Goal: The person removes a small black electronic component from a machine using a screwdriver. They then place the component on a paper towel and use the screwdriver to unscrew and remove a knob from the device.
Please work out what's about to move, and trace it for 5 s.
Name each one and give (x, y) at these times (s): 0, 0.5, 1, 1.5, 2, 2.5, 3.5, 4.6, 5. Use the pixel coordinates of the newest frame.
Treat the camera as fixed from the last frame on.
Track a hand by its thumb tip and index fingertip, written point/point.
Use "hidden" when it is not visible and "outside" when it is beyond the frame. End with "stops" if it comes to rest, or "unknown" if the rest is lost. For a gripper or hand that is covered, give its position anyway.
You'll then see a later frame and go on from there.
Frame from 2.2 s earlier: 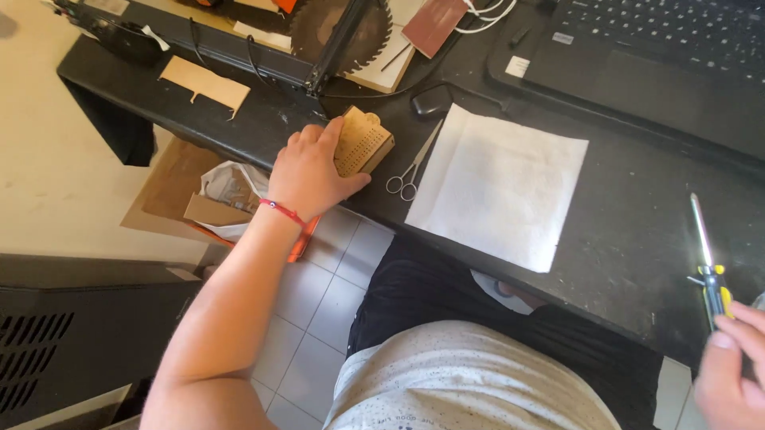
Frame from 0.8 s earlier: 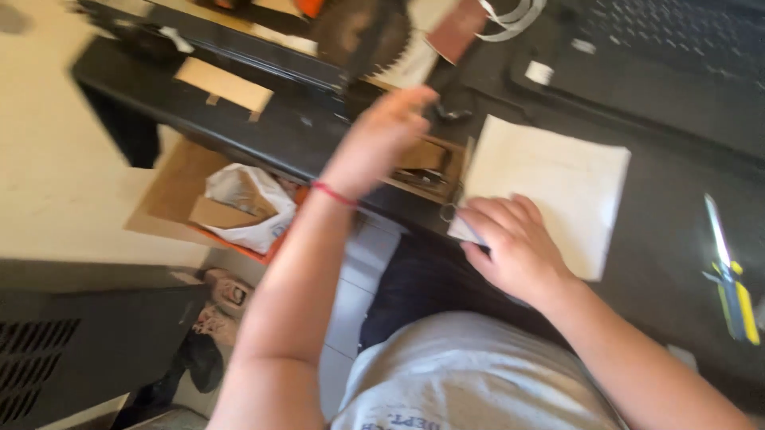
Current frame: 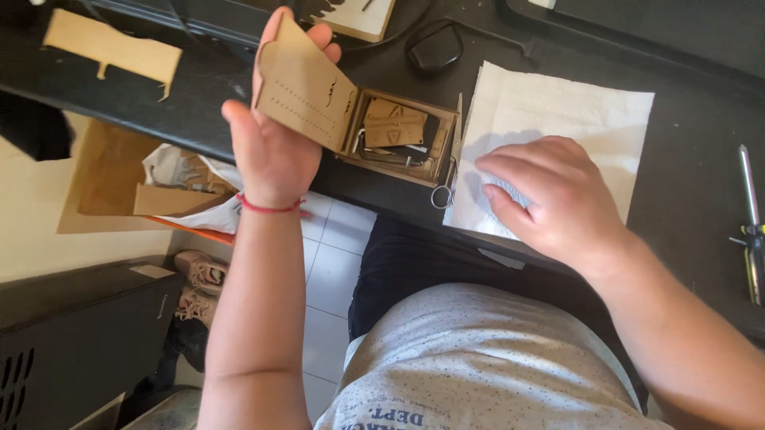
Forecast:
small wooden hinged box: (388, 131) (414, 136) (419, 150) (413, 148) (410, 114) stops
clear-handled screwdriver: hidden outside outside outside outside (678, 60) outside outside outside
left hand: (230, 108)/(282, 19) (381, 177)/(392, 77) (399, 195)/(431, 106) (392, 189)/(429, 105) (376, 213)/(382, 152) (204, 425)/(206, 403) outside outside outside
right hand: (482, 188)/(477, 172) (567, 240)/(564, 230) outside outside outside (626, 48)/(612, 63) outside outside outside

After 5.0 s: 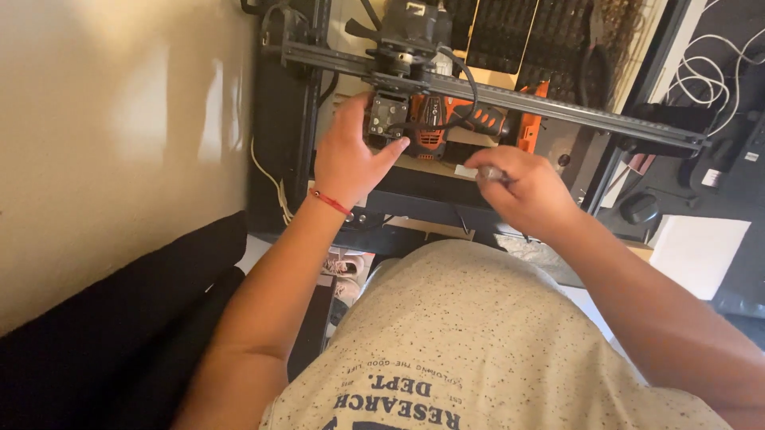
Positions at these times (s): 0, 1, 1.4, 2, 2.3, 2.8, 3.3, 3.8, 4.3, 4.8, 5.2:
clear-handled screwdriver: (493, 174) (526, 186) (524, 197) (566, 209) (563, 216) (559, 224) (559, 229) (550, 228) (544, 228) stops
thin black plug cable: hidden hidden hidden (373, 223) (373, 223) (373, 223) (373, 223) (373, 223) (373, 223) (367, 222) (348, 203)
left hand: (407, 139)/(373, 95) (392, 155)/(375, 154) (399, 146)/(381, 157) (313, 180)/(317, 189) (303, 197)/(300, 208) (336, 185)/(337, 194) (347, 240)/(339, 217) (320, 232)/(330, 219) (310, 220)/(319, 225) (312, 220)/(316, 227) (335, 203)/(329, 198)
right hand: (485, 177)/(470, 161) (504, 182)/(489, 178) (504, 193)/(493, 187) (543, 202)/(533, 202) (544, 211)/(534, 207) (541, 218)/(534, 210) (541, 223)/(534, 216) (538, 226)/(531, 219) (534, 227)/(528, 222) stops

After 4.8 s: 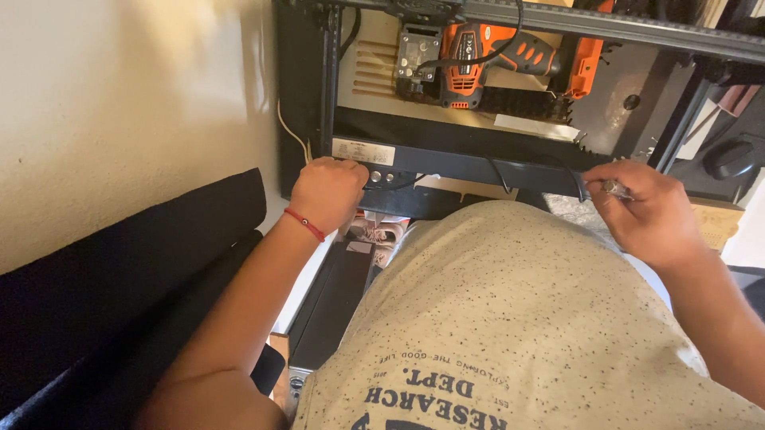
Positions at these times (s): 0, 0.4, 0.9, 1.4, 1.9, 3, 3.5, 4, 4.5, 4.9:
thin black plug cable: (400, 185) (378, 164) (400, 147) (391, 151) stops
left hand: (344, 185)/(348, 192) (366, 164)/(359, 160) (374, 128)/(376, 141) (359, 196)/(354, 177) (345, 182)/(343, 192) (371, 223)/(377, 196) (369, 194)/(380, 191) (428, 92)/(409, 102) (426, 86)/(425, 106) (421, 86)/(430, 98)

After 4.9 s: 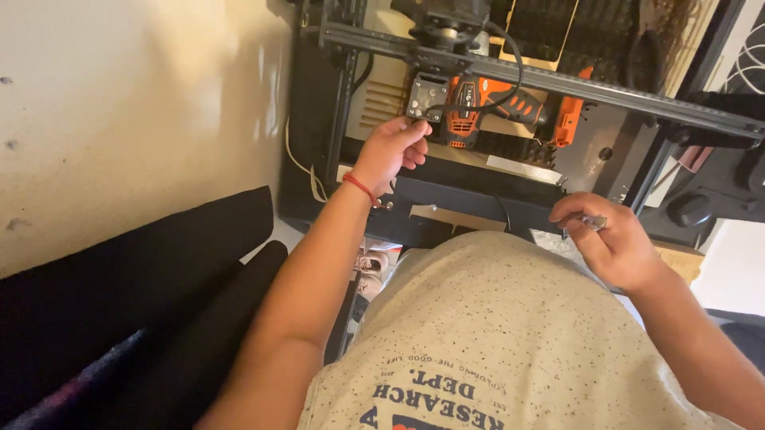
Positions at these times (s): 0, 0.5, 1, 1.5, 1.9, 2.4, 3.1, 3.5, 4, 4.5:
clear-handled screwdriver: (586, 221) (583, 211) (524, 165) (516, 150) (540, 174) (541, 174) (547, 178) (546, 184) (560, 183) (476, 160)
black braided cable with connector: (512, 92) (512, 92) (512, 92) (508, 93) (510, 92) (515, 90) (508, 83) (482, 74) (515, 100) (502, 103)
left hand: (424, 124)/(430, 135) (423, 123)/(429, 135) (394, 124)/(398, 126) (420, 113)/(422, 109) (409, 104)/(414, 114) (421, 110)/(417, 112) (415, 95)/(412, 104) (373, 82)/(376, 82) (463, 164)/(461, 155) (442, 164)/(437, 141)
right hand: (573, 218)/(556, 220) (576, 203)/(553, 200) (517, 178)/(514, 158) (509, 152)/(502, 148) (534, 181)/(528, 173) (537, 182)/(530, 173) (544, 183)/(536, 178) (545, 188)/(537, 181) (538, 182)/(530, 189) (474, 173)/(458, 133)

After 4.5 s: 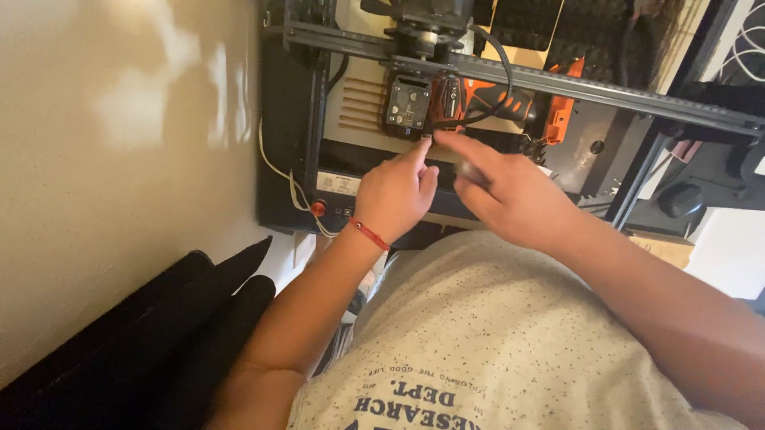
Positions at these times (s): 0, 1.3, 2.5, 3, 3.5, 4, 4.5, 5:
clear-handled screwdriver: (469, 172) (441, 123) (445, 127) (447, 142) (444, 142) (442, 144) (453, 142) (462, 153)
black rectangular laser module: (408, 105) (408, 105) (419, 103) (420, 103) (407, 104) (420, 108) (419, 105) (431, 105)
left hand: (432, 173)/(425, 145) (401, 126)/(407, 141) (441, 119)/(388, 115) (429, 114)/(391, 128) (412, 134)/(392, 142) (419, 136)/(380, 91) (436, 116)/(387, 87) (434, 117)/(391, 92)
right hand: (467, 186)/(448, 142) (411, 133)/(416, 111) (412, 125)/(415, 92) (406, 144)/(420, 84) (407, 134)/(417, 85) (411, 125)/(420, 88) (427, 124)/(431, 90) (438, 142)/(439, 95)

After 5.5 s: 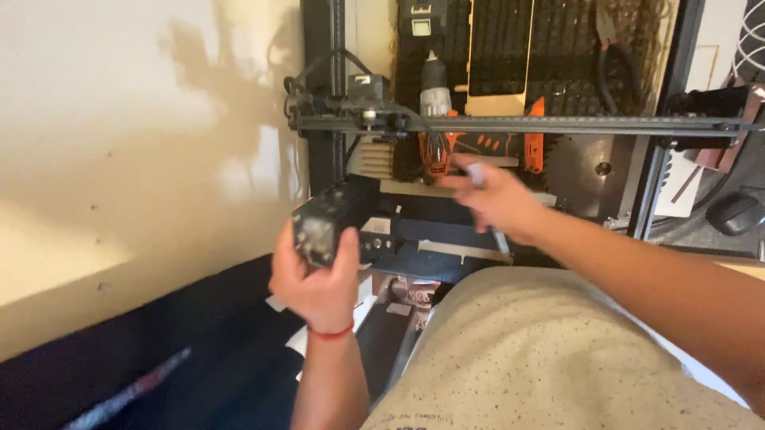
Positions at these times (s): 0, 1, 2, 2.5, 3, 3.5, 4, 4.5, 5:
clear-handled screwdriver: (488, 205) outside outside outside outside outside outside outside outside
black rectangular laser module: (332, 222) (615, 413) outside outside outside outside outside outside outside
left hand: (352, 224)/(301, 213) outside/(608, 408) outside outside outside outside outside outside outside
right hand: (462, 193)/(461, 156) (662, 416)/(720, 359) outside outside outside outside outside outside outside

